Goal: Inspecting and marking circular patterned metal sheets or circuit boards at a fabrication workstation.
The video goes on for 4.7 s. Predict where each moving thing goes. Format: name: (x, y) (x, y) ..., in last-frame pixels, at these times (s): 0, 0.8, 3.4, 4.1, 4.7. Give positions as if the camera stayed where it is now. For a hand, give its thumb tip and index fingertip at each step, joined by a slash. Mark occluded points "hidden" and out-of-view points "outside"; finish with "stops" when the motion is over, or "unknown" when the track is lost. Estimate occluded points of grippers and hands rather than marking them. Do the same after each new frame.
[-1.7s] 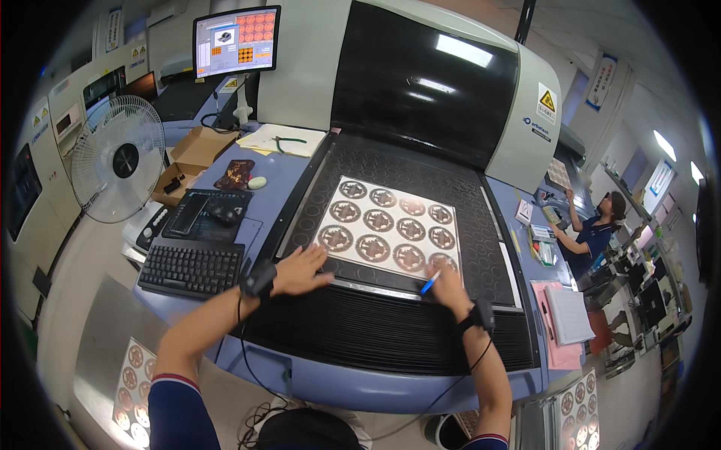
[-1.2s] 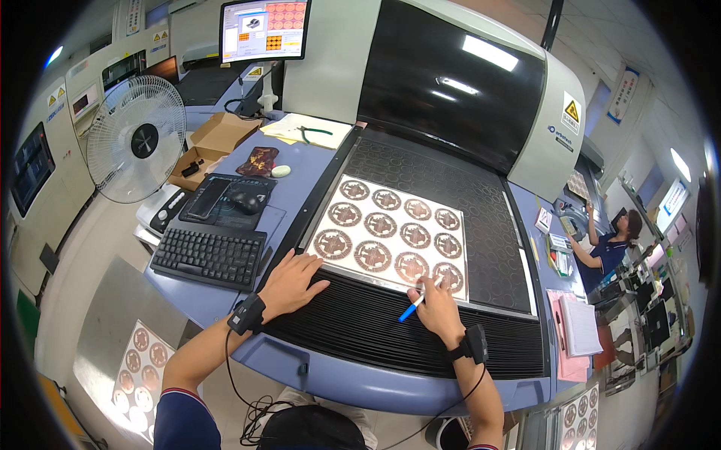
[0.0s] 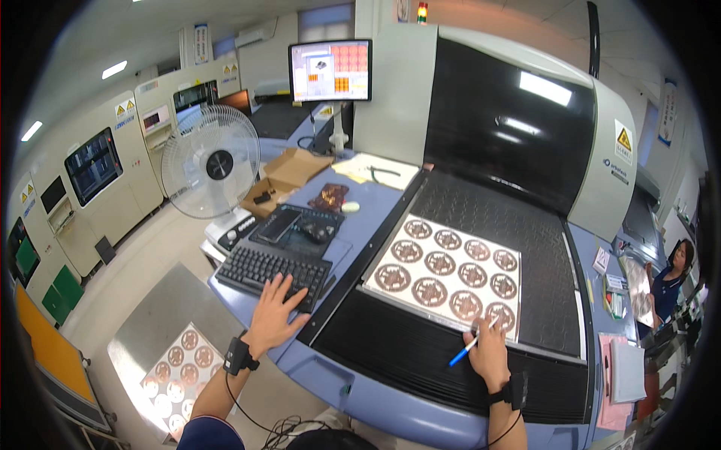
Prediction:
white pen with blue cap: (472, 343) (472, 341) (667, 319) (680, 299) (564, 404)
left hand: (306, 316)/(303, 290) (289, 301)/(274, 276) (266, 399)/(270, 398) outside outside
right hand: (467, 336)/(478, 322) (465, 334)/(476, 321) (657, 303)/(653, 280) (677, 300)/(682, 287) (550, 365)/(558, 348)

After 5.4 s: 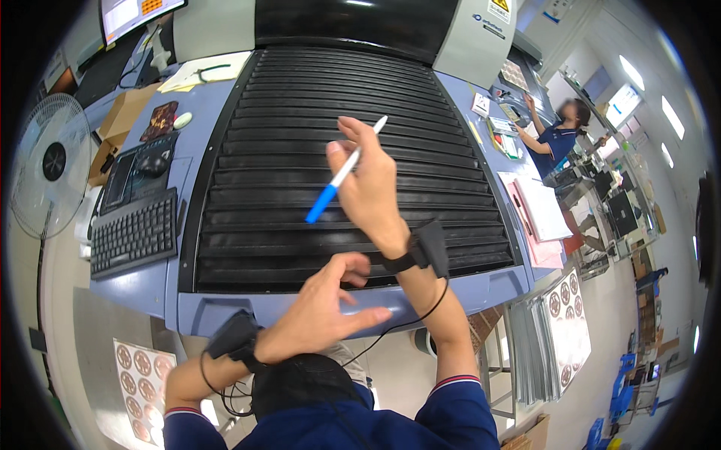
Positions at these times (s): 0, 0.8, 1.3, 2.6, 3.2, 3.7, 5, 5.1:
white pen with blue cap: (347, 168) (322, 201) (373, 194) (276, 270) (256, 274) (274, 237) (355, 229) (365, 243)
white panel with copper circles: hidden hidden hidden hidden hidden (289, 42) (271, 147) (251, 166)
left hand: (384, 313)/(366, 260) (404, 296)/(386, 233) (350, 268)/(347, 246) (277, 128)/(277, 121) (219, 115)/(231, 114) (216, 123)/(228, 120) (276, 190)/(267, 165) (247, 222)/(239, 197)
right hand: (334, 146)/(346, 120) (293, 165)/(303, 133) (339, 165)/(340, 154) (233, 267)/(238, 232) (215, 264)/(206, 262) (235, 235)/(232, 223) (336, 228)/(337, 193) (342, 250)/(355, 193)

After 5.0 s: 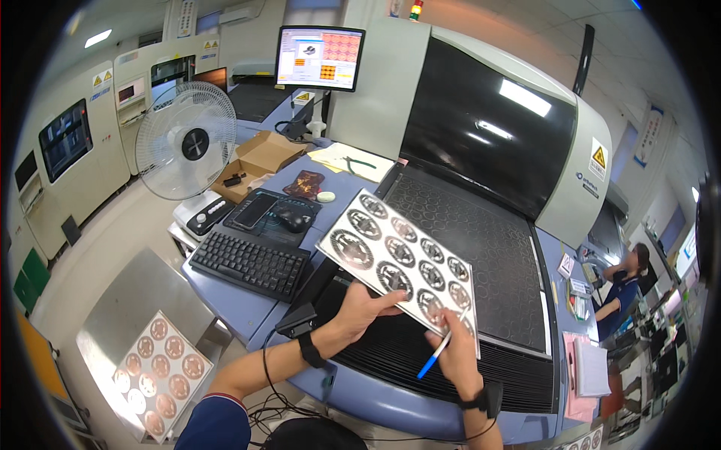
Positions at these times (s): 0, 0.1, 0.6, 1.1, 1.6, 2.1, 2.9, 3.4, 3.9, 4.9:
white pen with blue cap: (442, 346) (449, 358) (466, 398) (445, 415) (445, 419) (446, 419) (493, 402) (490, 408) (490, 408) outside
white panel with copper circles: (408, 261) (393, 270) (343, 337) (340, 343) (342, 343) (348, 344) (174, 368) (198, 377) (197, 377) hidden
left hand: (403, 295)/(399, 273) (372, 308)/(370, 287) (229, 387)/(221, 352) (221, 384)/(209, 348) (218, 381)/(208, 344) (225, 383)/(214, 346) (181, 418)/(182, 414) (197, 419)/(200, 417) (198, 419)/(202, 419) (224, 325)/(237, 320)
right hand: (427, 341)/(440, 315) (428, 358)/(458, 319) (432, 389)/(429, 386) (415, 401)/(417, 400) (413, 405)/(415, 406) (414, 408)/(418, 409) (476, 395)/(477, 400) (474, 399)/(474, 404) (474, 398)/(473, 401) outside

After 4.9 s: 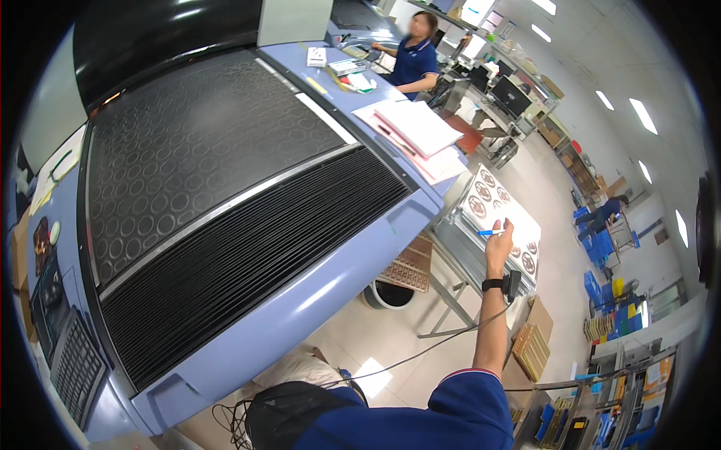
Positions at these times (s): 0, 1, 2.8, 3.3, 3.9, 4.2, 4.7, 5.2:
white pen with blue cap: (491, 232) hidden (362, 134) (252, 151) (236, 214) (237, 210) (236, 218) (234, 219)
white panel with copper circles: (505, 225) (505, 235) (140, 169) (160, 172) (139, 193) (140, 191) (143, 191) (146, 189)
left hand: outside (158, 294)/(152, 293) (48, 255)/(66, 227) (128, 226)/(118, 212) (143, 296)/(118, 276) (146, 296)/(118, 275) (138, 297)/(116, 281) (137, 298)/(115, 281)
right hand: (499, 221)/(510, 217) (512, 263)/(510, 259) (334, 102)/(311, 110) (242, 145)/(252, 131) (221, 215)/(222, 190) (223, 211)/(223, 189) (222, 219)/(222, 193) (219, 221)/(220, 193)

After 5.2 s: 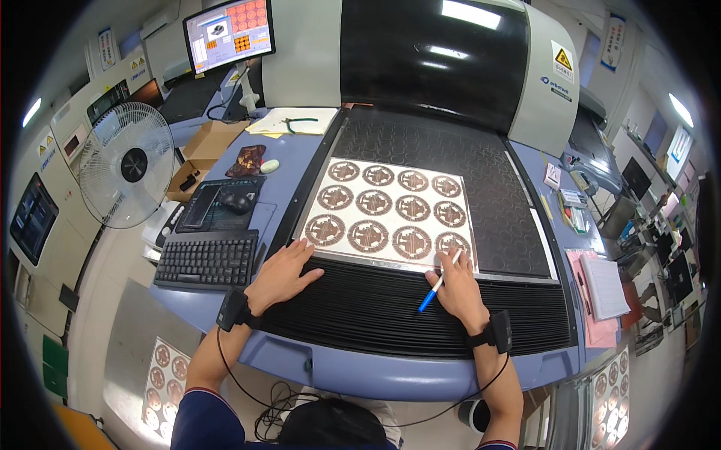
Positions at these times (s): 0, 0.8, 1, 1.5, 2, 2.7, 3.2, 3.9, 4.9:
white pen with blue cap: (439, 282) (442, 280) (448, 280) (406, 292) (390, 307) (381, 310) (362, 309) stops
white panel with copper circles: (391, 211) (389, 212) (392, 210) (373, 152) hidden hidden hidden hidden hidden
left hand: (319, 274)/(309, 247) (212, 277)/(205, 268) (276, 274)/(273, 261) (365, 281)/(366, 267) (362, 288)/(362, 283) (356, 295)/(365, 285) (347, 303)/(351, 293) (348, 296)/(349, 288) (350, 300)/(352, 294)
right hand: (428, 275)/(441, 255) (432, 276)/(442, 255) (435, 275)/(444, 253) (386, 282)/(388, 255) (371, 295)/(370, 272) (369, 304)/(363, 271) (352, 303)/(350, 277) stops

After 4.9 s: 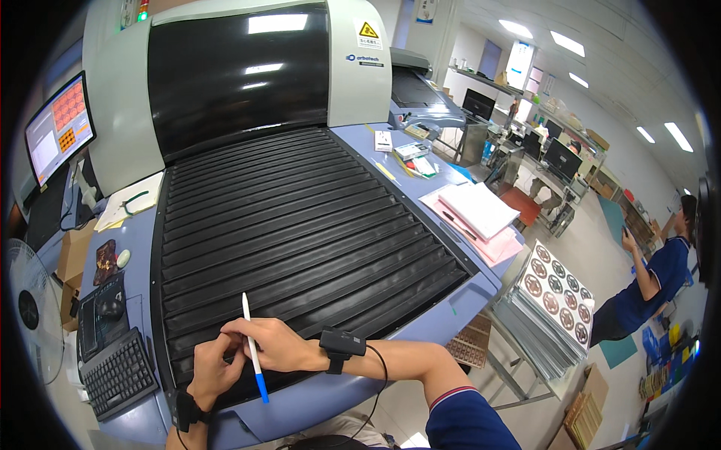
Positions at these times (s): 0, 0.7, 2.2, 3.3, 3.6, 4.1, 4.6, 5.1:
white pen with blue cap: (254, 349) (257, 350) (252, 351) (275, 344) (278, 319) (305, 268) (306, 266) (280, 290)
white panel with copper circles: (189, 201) (189, 201) (189, 201) (189, 201) (189, 201) (189, 201) (189, 201) (226, 252)
left hand: (241, 349)/(239, 342) (244, 352)/(242, 344) (239, 350)/(236, 343) (254, 347)/(248, 334) (225, 327)/(220, 323) (190, 312)/(185, 311) (186, 314)/(175, 301) (183, 309)/(172, 299)
right hand: (242, 347)/(226, 328) (245, 347)/(226, 329) (239, 348)/(224, 330) (256, 336)/(238, 322) (262, 309)/(246, 295) (291, 258)/(284, 242) (290, 258)/(288, 238) (266, 292)/(267, 265)

